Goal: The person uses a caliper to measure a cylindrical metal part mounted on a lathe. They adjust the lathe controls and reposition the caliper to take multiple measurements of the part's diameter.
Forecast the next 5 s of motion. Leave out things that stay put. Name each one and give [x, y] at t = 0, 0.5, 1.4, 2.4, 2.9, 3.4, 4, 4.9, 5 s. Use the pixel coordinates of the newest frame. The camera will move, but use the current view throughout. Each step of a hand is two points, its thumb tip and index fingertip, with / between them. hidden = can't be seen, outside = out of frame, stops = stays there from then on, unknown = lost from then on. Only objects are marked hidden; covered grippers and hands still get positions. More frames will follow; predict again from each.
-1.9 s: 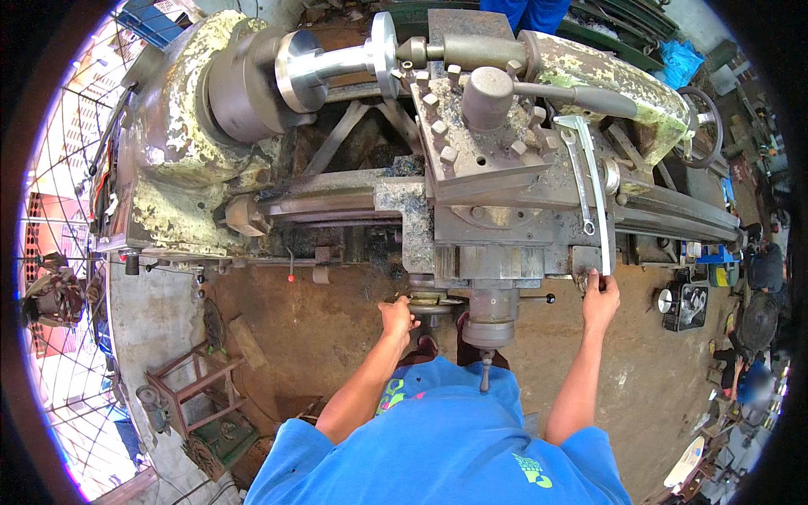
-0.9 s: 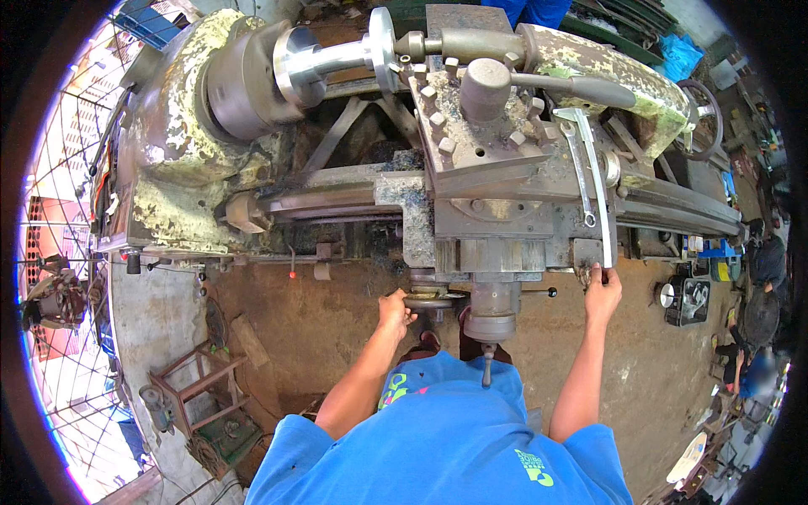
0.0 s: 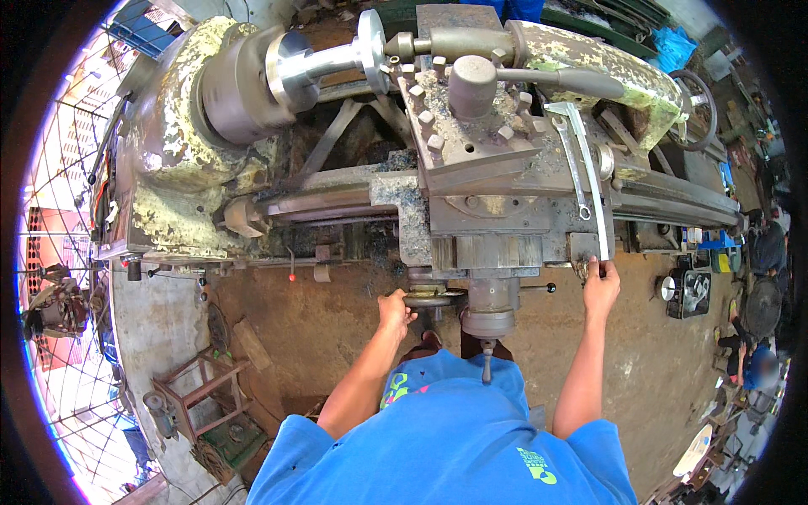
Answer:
left hand: [401, 291]/[406, 298] [400, 291]/[403, 298] [403, 291]/[401, 296] [396, 289]/[399, 295] [403, 289]/[404, 294] [382, 289]/[386, 296] [420, 296]/[385, 295] [382, 265]/[363, 265] [382, 266]/[359, 261]
right hand: [595, 258]/[596, 267] [595, 258]/[595, 267] [594, 259]/[596, 267] [594, 259]/[595, 265] [595, 256]/[595, 265] [595, 256]/[596, 267] [596, 254]/[597, 264] [580, 254]/[583, 258] [573, 253]/[574, 257]

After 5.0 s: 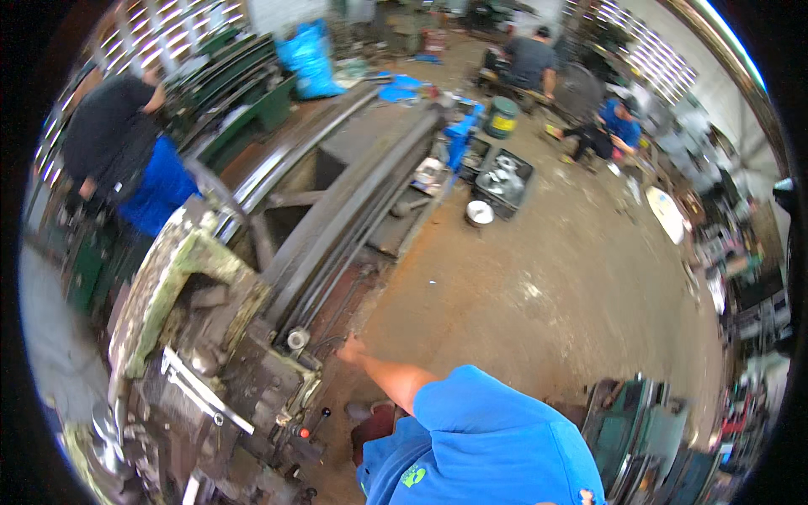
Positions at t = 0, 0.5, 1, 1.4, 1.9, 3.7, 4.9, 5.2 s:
steel vernier caliper: [206, 394] [206, 394] [209, 389] [197, 386] [40, 322] [103, 424] stops
red-tipped spindle control lever: [328, 348] [349, 336] [347, 337] [295, 335] hidden hidden hidden hidden
left hand: outside [202, 473]/[195, 475] [255, 419]/[264, 428] [244, 428]/[260, 422] [141, 366]/[143, 368] [106, 442]/[105, 442] [109, 441]/[108, 443] [113, 447]/[110, 450]
right hand: [336, 349]/[346, 343] [352, 342]/[360, 343] [346, 333]/[346, 328] [268, 336]/[262, 346] unknown

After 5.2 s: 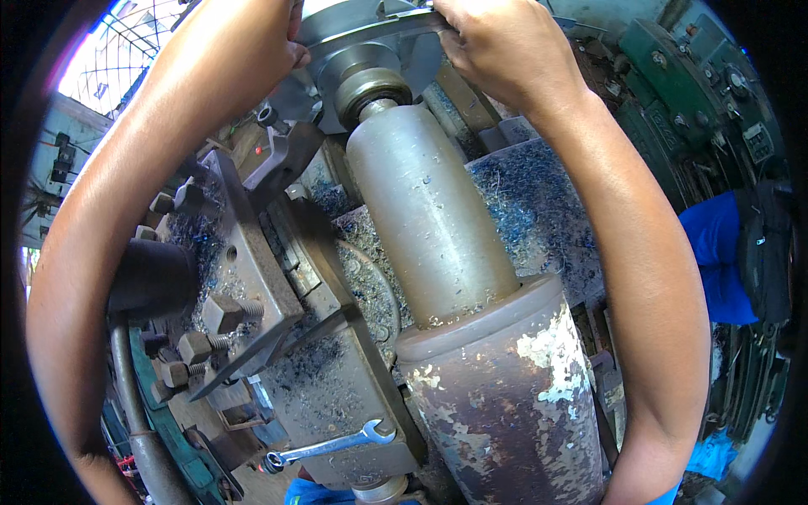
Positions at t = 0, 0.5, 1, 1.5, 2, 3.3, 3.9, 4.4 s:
left hand: [294, 47]/[273, 42] [296, 50]/[274, 44] [292, 49]/[273, 43] [292, 48]/[272, 42] [293, 51]/[272, 42] [295, 49]/[281, 28] stops
right hand: [455, 21]/[458, 23] [448, 21]/[455, 25] [454, 17]/[459, 22] [456, 17]/[457, 21] [457, 18]/[457, 21] [456, 14]/[451, 14] [452, 10]/[446, 11] [452, 9]/[445, 11]

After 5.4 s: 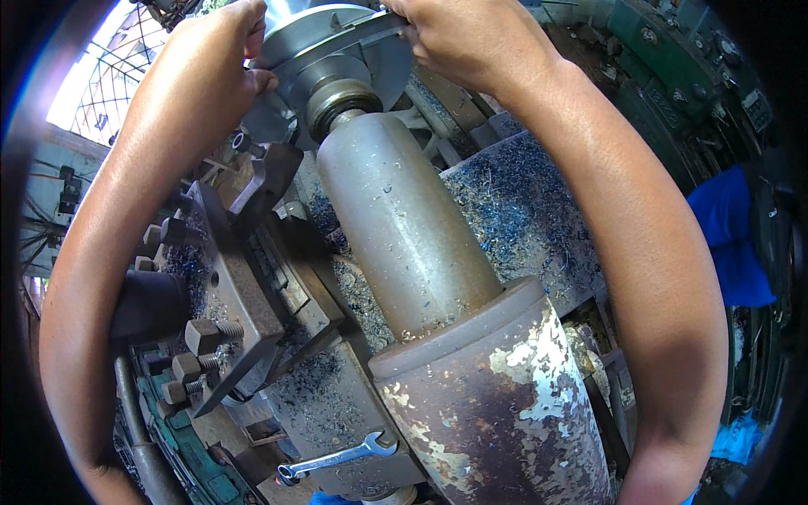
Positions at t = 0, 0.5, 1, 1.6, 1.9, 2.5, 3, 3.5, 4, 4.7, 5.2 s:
steel vernier caliper: [343, 39] [343, 40] [344, 41] [342, 40] [345, 21] hidden hidden hidden hidden outside [290, 445]
red-tipped spindle control lever: hidden hidden hidden hidden hidden hidden hidden [403, 473] [403, 473] [403, 473] [422, 456]
left hand: [259, 76]/[244, 52] [263, 74]/[246, 49] [261, 74]/[246, 44] [259, 77]/[242, 49] [253, 55]/[234, 27] unknown

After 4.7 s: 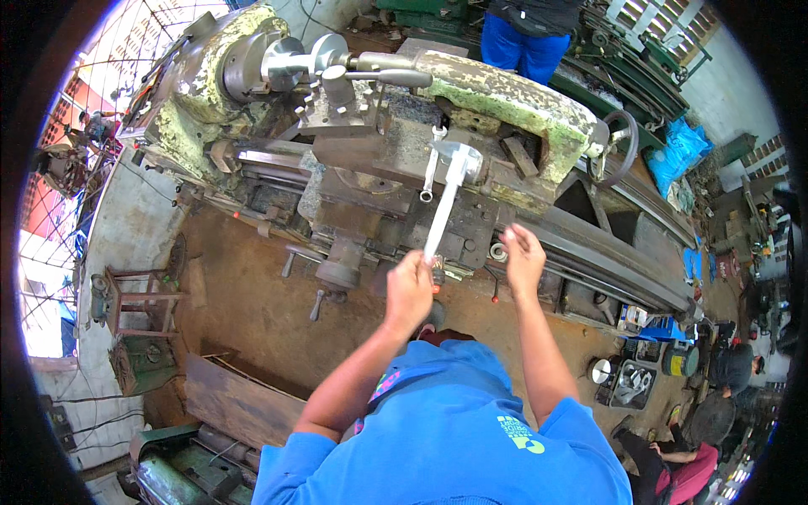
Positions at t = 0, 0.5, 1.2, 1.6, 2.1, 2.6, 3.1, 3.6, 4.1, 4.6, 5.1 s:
steel vernier caliper: [446, 202] [412, 152] [397, 165] stops
lathe carriage handwheel: [307, 254] [307, 254] [328, 257] [328, 271] [332, 283] [330, 281] [334, 285] [334, 287] [333, 284] [332, 282] [320, 277]
cross-slide dial with crank handle: [336, 276] [336, 276] [336, 276] [334, 272] [332, 263] [330, 259] [330, 258] [332, 265] [337, 277] stops
black-knobbed feed lever: hidden hidden [419, 283] [419, 283] [419, 283] [419, 283] [419, 283] [419, 283] [419, 283] [429, 304] [422, 302]
left hand: [427, 257]/[431, 263] [403, 196]/[402, 201] [313, 234]/[304, 247] [318, 257]/[310, 266] [306, 261]/[305, 266] [306, 255]/[306, 262] [304, 260]/[302, 262] [303, 259]/[301, 261] [307, 257]/[300, 261] [306, 259]/[305, 262] [304, 250]/[295, 257]
right hand: [508, 236]/[511, 229] [472, 310]/[494, 292] [404, 324]/[411, 322] [345, 290]/[384, 288] [327, 286]/[382, 277] [328, 283]/[381, 276] [329, 284]/[380, 275] [336, 290]/[380, 279] [366, 293]/[383, 288] [445, 305]/[437, 307] [436, 301]/[429, 305]

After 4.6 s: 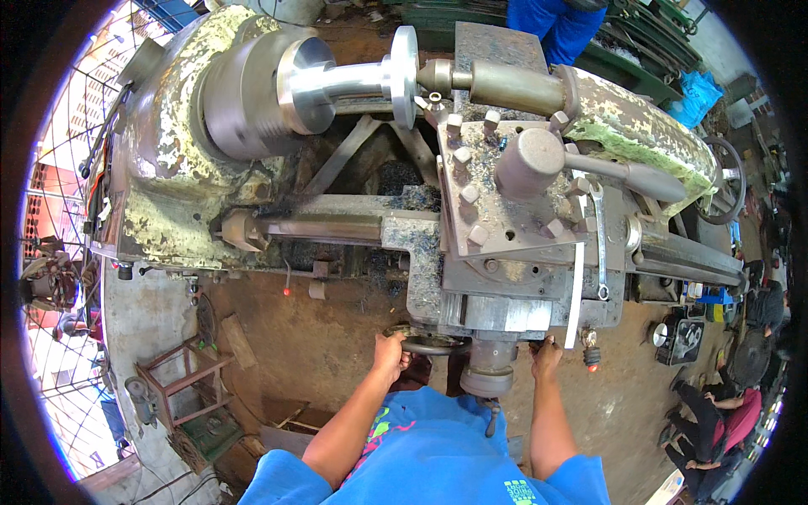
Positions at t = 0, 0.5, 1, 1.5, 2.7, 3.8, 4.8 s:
lathe carriage handwheel: [429, 342] [415, 339] [423, 337] [434, 339] [431, 337] [422, 326] [422, 326]
left hand: [401, 334]/[399, 335] [397, 326]/[379, 329] [437, 348]/[380, 323] [438, 347]/[382, 322] [434, 345]/[382, 317] [391, 405]/[382, 403] [369, 395]/[365, 398]
right hand: [550, 335]/[542, 338] [533, 327]/[527, 332] [606, 319]/[602, 325] [600, 312]/[604, 317] [603, 309]/[606, 316] [517, 403]/[514, 401] [498, 417]/[491, 414]

